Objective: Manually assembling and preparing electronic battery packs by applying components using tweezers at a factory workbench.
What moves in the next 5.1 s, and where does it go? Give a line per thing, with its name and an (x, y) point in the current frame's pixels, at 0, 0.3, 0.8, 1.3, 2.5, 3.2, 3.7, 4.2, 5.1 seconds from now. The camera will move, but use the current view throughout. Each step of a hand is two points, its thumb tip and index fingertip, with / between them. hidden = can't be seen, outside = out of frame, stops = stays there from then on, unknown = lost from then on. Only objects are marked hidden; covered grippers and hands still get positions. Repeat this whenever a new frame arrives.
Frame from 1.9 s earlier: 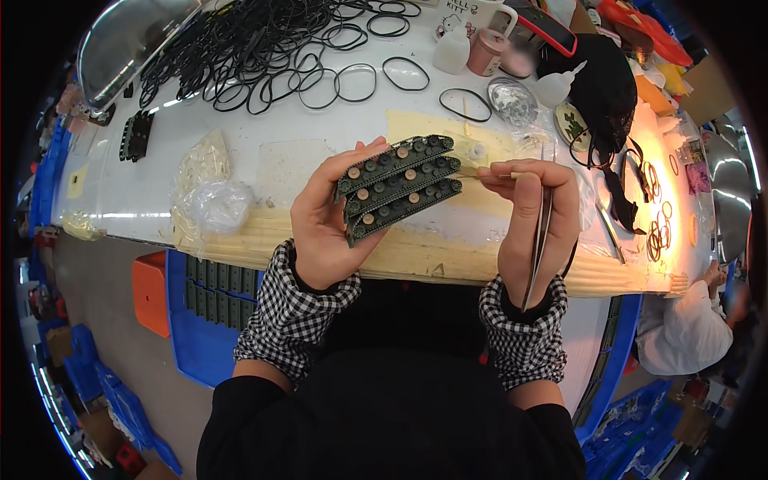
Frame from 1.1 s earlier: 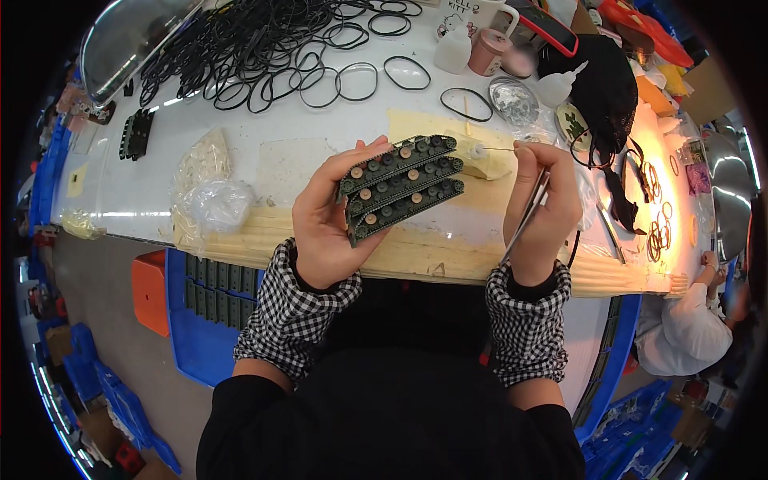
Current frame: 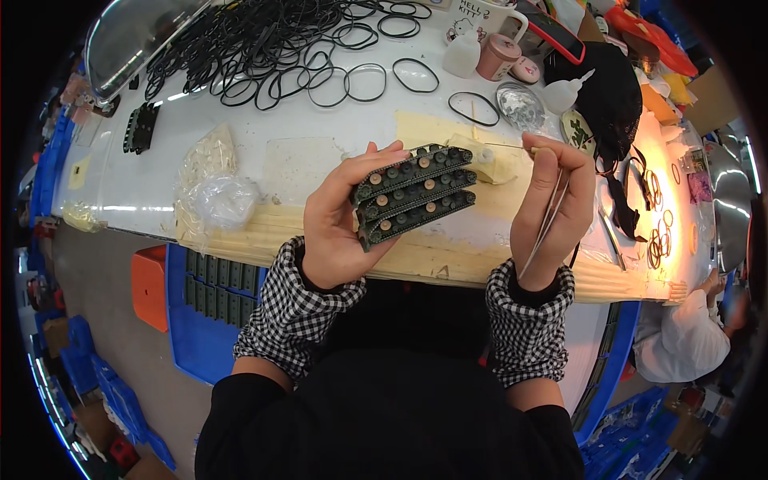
metal tweezers: (545, 223) (519, 219) (522, 229) (526, 229) (516, 238) (552, 241) (502, 228) (542, 219) (497, 239)
thin glue applicator needle: (505, 146) (502, 153) (477, 170) (483, 170) (470, 185) (512, 161) (457, 166) (514, 151) (457, 187)
right hand: (535, 148)/(535, 149) (518, 156)/(525, 158) (496, 167)/(492, 164) (503, 166)/(503, 160) (487, 182)/(485, 174) (535, 161)/(536, 161) (468, 163)/(467, 159) (538, 153)/(540, 153) (462, 182)/(466, 178)

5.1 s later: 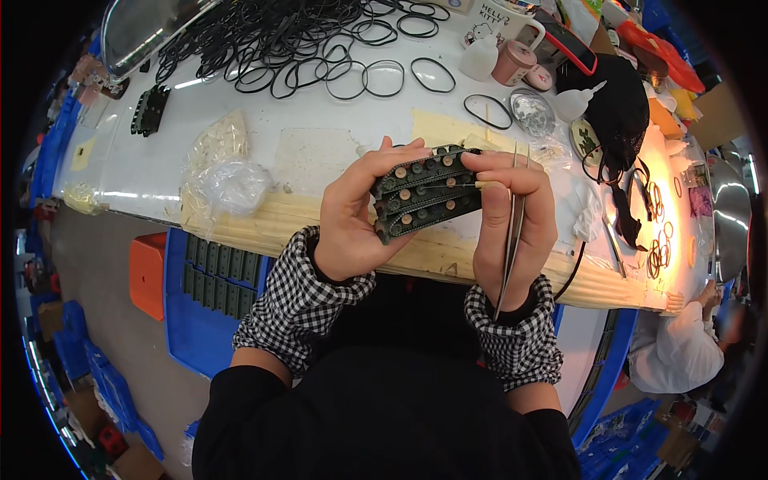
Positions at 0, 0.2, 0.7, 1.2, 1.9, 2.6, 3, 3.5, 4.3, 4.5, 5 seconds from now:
metal tweezers: (511, 238) (510, 236) (548, 226) (528, 253) (551, 245) (525, 236) (504, 229) (553, 228) (501, 241) (497, 241) (550, 248)
thin glue applicator needle: (475, 185) (473, 183) (524, 157) (489, 205) (517, 175) (481, 171) (460, 165) (531, 156) (458, 188) (455, 186) (518, 170)
right hand: (480, 180)/(484, 176) (477, 180)/(480, 176) (543, 161)/(546, 161) (499, 198)/(502, 190) (539, 174)/(533, 173) (493, 167)/(492, 162) (476, 160)/(471, 158) (552, 161)/(554, 161) (459, 182)/(465, 180) (455, 182)/(464, 178) (540, 172)/(534, 168)

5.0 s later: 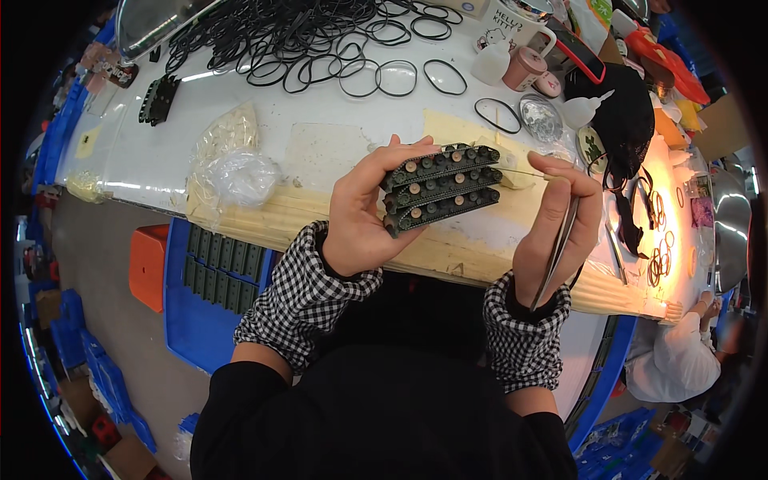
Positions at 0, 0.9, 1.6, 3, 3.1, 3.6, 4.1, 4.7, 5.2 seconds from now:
stack of dark green toy tank chassis: (439, 187) (435, 183) (435, 181) (289, 297) (265, 301) (251, 323) stops
metal tweezers: (557, 250) (511, 244) (561, 240) (332, 377) (321, 376) (346, 348) (349, 338) (354, 335) (360, 330)
thin glue applicator needle: (528, 173) (467, 197) (537, 164) hidden hidden hidden hidden hidden hidden
left hand: (431, 218)/(430, 152) (432, 212)/(426, 148) (429, 212)/(421, 147) (256, 315)/(290, 274) (239, 319)/(259, 287) (259, 343)/(237, 327) (248, 333)/(228, 321) (242, 326)/(230, 318) (231, 314)/(224, 309)
right hand: (549, 176)/(543, 171) (471, 191)/(475, 190) (555, 168)/(552, 168) (301, 352)/(278, 321) (295, 366)/(270, 328) (318, 325)/(295, 298) (322, 314)/(300, 288) (328, 311)/(307, 285) (332, 304)/(312, 279)

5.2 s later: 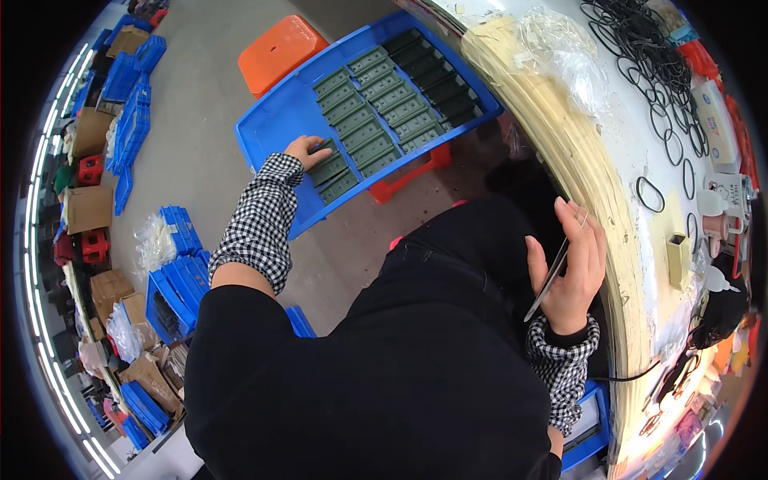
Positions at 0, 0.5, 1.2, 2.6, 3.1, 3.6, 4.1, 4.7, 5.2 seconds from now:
stack of dark green toy tank chassis: hidden hidden outside (663, 296) (672, 269) (680, 275) (679, 273) (665, 233) (660, 233)
metal tweezers: (548, 278) (554, 278) (624, 349) (649, 369) (654, 355) hidden hidden (676, 326) (673, 310)
left hand: (327, 151)/(320, 142) (298, 147)/(296, 156) outside (632, 321)/(678, 268) (651, 273)/(669, 240) (645, 287)/(675, 247) (639, 285)/(670, 243) (651, 250)/(687, 212) (648, 250)/(680, 211)
right hand: (534, 235)/(560, 204) (538, 237)/(567, 205) (632, 309)/(649, 305) (644, 319)/(684, 298) (657, 313)/(699, 298) (664, 314)/(683, 299) (664, 309)/(682, 298) (694, 290)/(705, 286) (690, 274)/(695, 279)

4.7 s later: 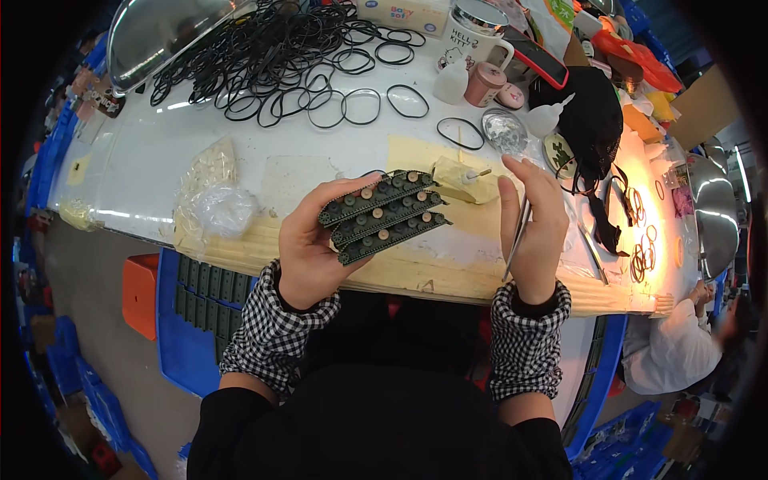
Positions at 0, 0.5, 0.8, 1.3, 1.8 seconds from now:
metal tweezers: (517, 236) (502, 226) (532, 257) (512, 244) (526, 246)
thin glue applicator needle: (482, 173) (480, 176) (496, 178) (460, 184) (479, 177)
left hand: (386, 245)/(371, 178) (387, 245)/(372, 182) (387, 247)/(374, 186) (395, 252)/(386, 191) (393, 247)/(383, 185)
right hand: (503, 182)/(510, 165) (485, 175)/(495, 172) (511, 182)/(522, 179) (485, 180)/(481, 178) (508, 173)/(506, 175)

